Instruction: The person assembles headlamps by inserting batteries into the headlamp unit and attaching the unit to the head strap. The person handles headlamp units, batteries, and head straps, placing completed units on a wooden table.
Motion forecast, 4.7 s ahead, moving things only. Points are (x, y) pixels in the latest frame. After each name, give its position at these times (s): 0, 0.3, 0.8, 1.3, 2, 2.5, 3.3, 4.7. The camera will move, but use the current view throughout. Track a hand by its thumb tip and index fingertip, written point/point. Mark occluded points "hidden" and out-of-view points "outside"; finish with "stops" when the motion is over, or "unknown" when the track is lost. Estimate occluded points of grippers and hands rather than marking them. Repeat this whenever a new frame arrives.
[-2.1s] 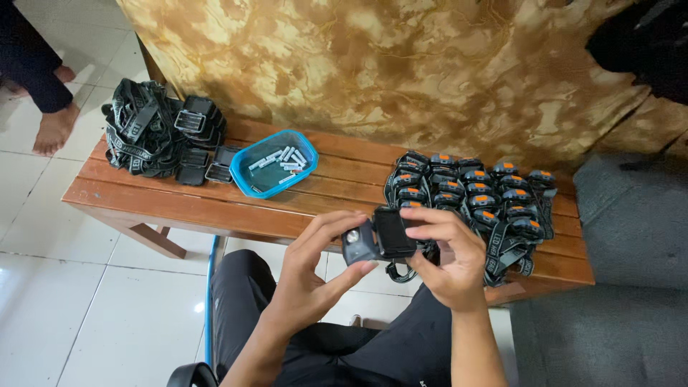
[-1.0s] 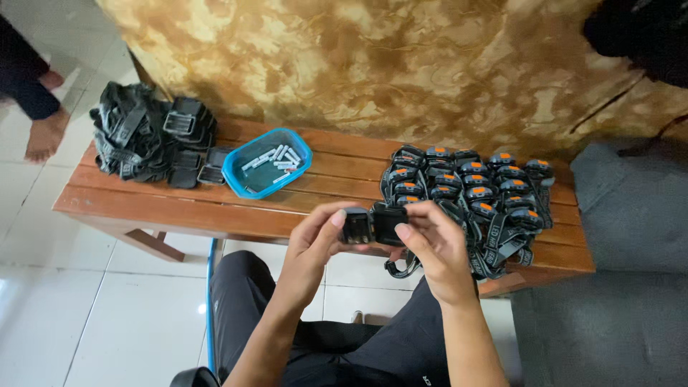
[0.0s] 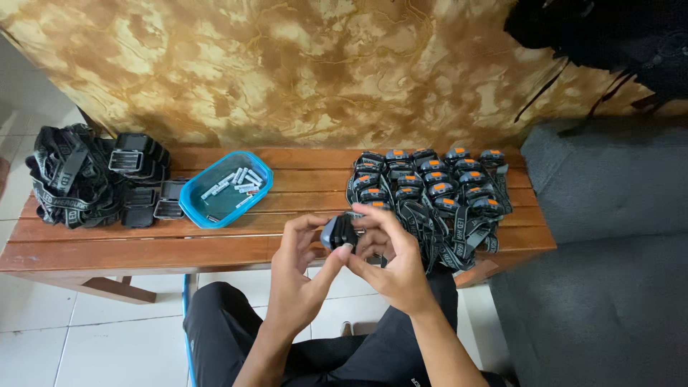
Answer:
black and grey headlamp unit: (340, 233) (338, 234) (337, 240) (342, 244) (334, 242) (343, 250) (360, 263) (333, 223)
left hand: (345, 250)/(327, 225) (342, 245)/(339, 217) (327, 236)/(333, 215) (348, 258)/(341, 220) (338, 251)/(339, 219) (334, 254)/(341, 221) (356, 279)/(358, 226) (312, 218)/(319, 201)
right hand: (342, 255)/(354, 209) (342, 258)/(346, 222) (358, 243)/(340, 235) (348, 268)/(353, 225) (350, 257)/(344, 231) (371, 252)/(355, 247) (397, 272)/(384, 263) (342, 219)/(338, 210)

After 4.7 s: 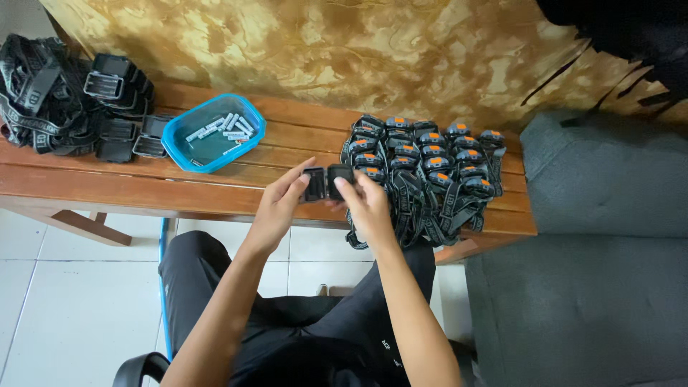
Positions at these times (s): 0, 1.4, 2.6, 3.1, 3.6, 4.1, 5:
black and grey headlamp unit: (327, 184) (299, 188) (308, 184) (304, 188) (304, 196) (292, 197) (281, 180)
left hand: (306, 176)/(315, 159) (273, 173)/(278, 160) (294, 189)/(294, 169) (306, 199)/(300, 166) (277, 171)/(305, 170) (280, 174)/(286, 196) (271, 159)/(273, 164)
right hand: (337, 182)/(334, 172) (313, 193)/(317, 186) (319, 185)/(313, 187) (316, 199)/(313, 205) (321, 200)/(319, 211) (299, 199)/(300, 191) (227, 130)/(226, 132)

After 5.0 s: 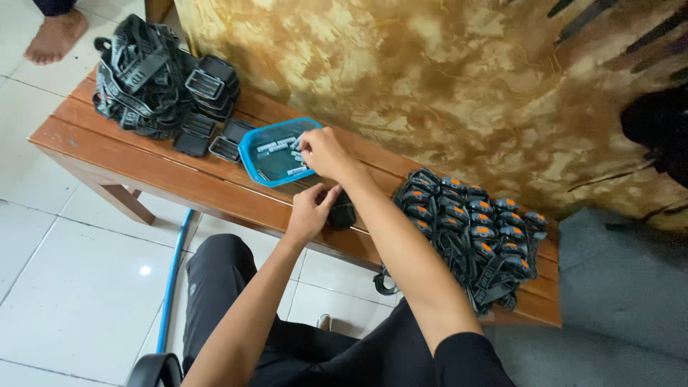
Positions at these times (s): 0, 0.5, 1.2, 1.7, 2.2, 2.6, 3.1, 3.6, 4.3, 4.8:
black and grey headlamp unit: (340, 211) (335, 210) (350, 218) (348, 214) (351, 216) (351, 221) (350, 220) (353, 215) (360, 209) (357, 207)
white AAA battery: hidden hidden (380, 215) (381, 217) (374, 214) (367, 217) (367, 213) (365, 218) (360, 221) (356, 215)
left hand: (337, 189)/(335, 193) (335, 189)/(335, 190) (353, 194)/(359, 205) (341, 188)/(361, 202) (353, 188)/(364, 197) (359, 199)/(362, 220) (356, 202)/(358, 223) (346, 192)/(360, 202) (359, 202)/(357, 222) (365, 212)/(357, 225)
right hand: (302, 151)/(301, 152) (300, 159)/(301, 154) (379, 214)/(386, 211) (384, 211)/(388, 206) (376, 215)/(381, 203) (367, 217)/(365, 210) (366, 217)/(367, 208) (364, 218)/(370, 205) (372, 214)/(375, 207) (363, 219)/(362, 211)

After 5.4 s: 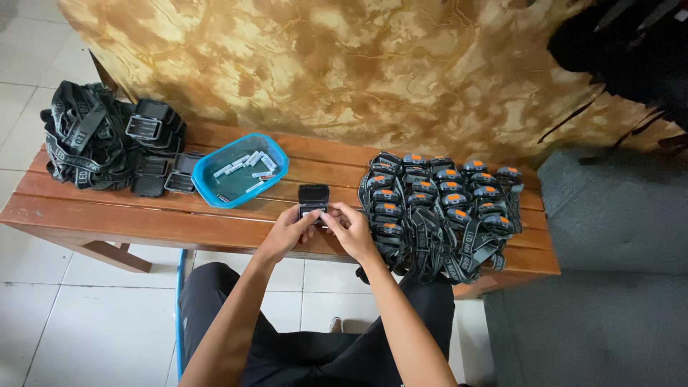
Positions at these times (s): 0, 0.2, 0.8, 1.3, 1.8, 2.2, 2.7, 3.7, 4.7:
black and grey headlamp unit: (313, 203) (314, 203) (316, 201) (316, 202) (326, 199) (324, 197) (313, 206) (306, 215) (305, 200)
white AAA battery: (313, 214) (314, 209) (318, 209) (314, 210) (311, 209) (309, 209) (307, 209) (303, 214) (301, 206)
white AAA battery: hidden hidden hidden hidden hidden hidden (321, 172) (309, 215) (305, 203)
left hand: (320, 211)/(315, 222) (319, 208)/(316, 226) (311, 205)/(317, 207) (302, 205)/(303, 202) (314, 216)/(311, 215) (307, 215)/(307, 214) (297, 197)/(305, 202) (303, 199)/(313, 207) (298, 207)/(301, 197)
right hand: (323, 217)/(323, 208) (323, 216)/(323, 207) (325, 213)/(323, 207) (331, 202)/(335, 208) (260, 176)/(259, 178) (263, 175)/(261, 168) (322, 169)/(324, 159) (315, 211)/(311, 205) (329, 212)/(340, 195)

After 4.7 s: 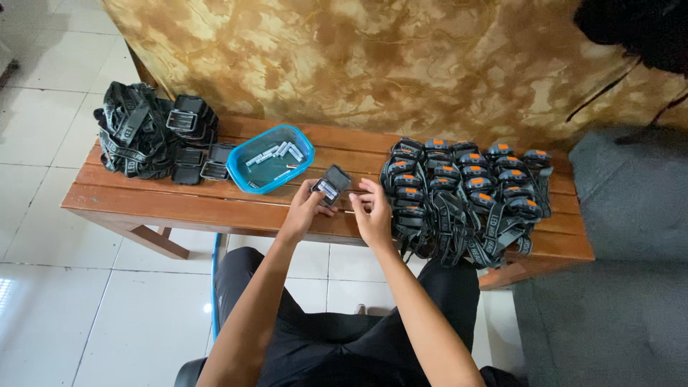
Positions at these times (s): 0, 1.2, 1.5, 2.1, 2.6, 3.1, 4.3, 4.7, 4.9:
black and grey headlamp unit: (330, 186) (341, 193) (339, 197) (337, 192) (336, 183) (332, 188) hidden (330, 197) (330, 191)
white AAA battery: (327, 191) (342, 202) (342, 206) (343, 197) (344, 185) (340, 186) hidden hidden (336, 186)
white AAA battery: (330, 188) (342, 199) (340, 201) (340, 194) (340, 183) (335, 187) hidden hidden (333, 187)
white AAA battery: hidden hidden hidden hidden hidden hidden hidden (287, 141) (338, 158)
left hand: (323, 193)/(326, 183) (346, 203)/(339, 196) (342, 202)/(335, 198) (325, 189)/(329, 191) (326, 192)/(316, 178) (319, 200)/(312, 189) (337, 211)/(324, 195) (343, 208)/(322, 187) (340, 204)/(322, 182)
right hand: (353, 196)/(364, 180) (345, 198)/(348, 187) (349, 198)/(349, 195) (351, 197)/(350, 185) (356, 198)/(359, 182) (361, 198)/(358, 194) (288, 158)/(293, 155) (286, 145)/(290, 140) (339, 158)/(335, 150)

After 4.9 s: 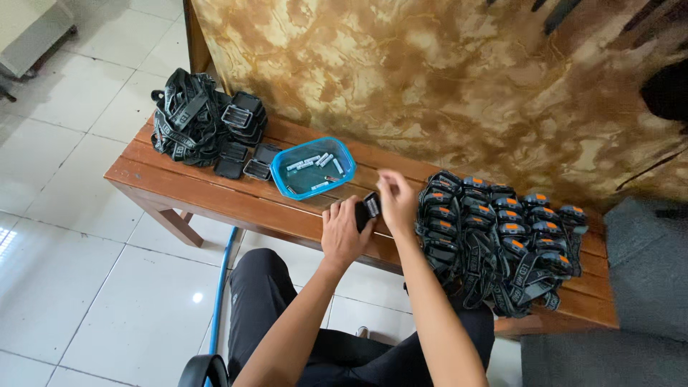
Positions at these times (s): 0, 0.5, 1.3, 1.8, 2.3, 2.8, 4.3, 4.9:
white AAA battery: (373, 206) (371, 205) (370, 218) (373, 214) (375, 218) (374, 219) (382, 218) (385, 221)
white AAA battery: (370, 207) (366, 205) (368, 214) (372, 210) (374, 214) (372, 215) (377, 216) (380, 219)
white AAA battery: (382, 180) (399, 213) (393, 219) (382, 220) (379, 222) (376, 223) (387, 220) (390, 223)
left hand: (374, 225)/(360, 200) (365, 216)/(351, 184) (355, 206)/(358, 202) (367, 223)/(362, 197) (366, 220)/(366, 204) (363, 215)/(364, 202) (364, 215)/(370, 213) (372, 222)/(369, 226)
right hand: (383, 180)/(379, 171) (396, 214)/(396, 210) (400, 216)/(397, 211) (380, 225)/(382, 218) (376, 228)/(383, 215) (369, 230)/(381, 210) (380, 228)/(384, 208) (375, 227)/(386, 212)

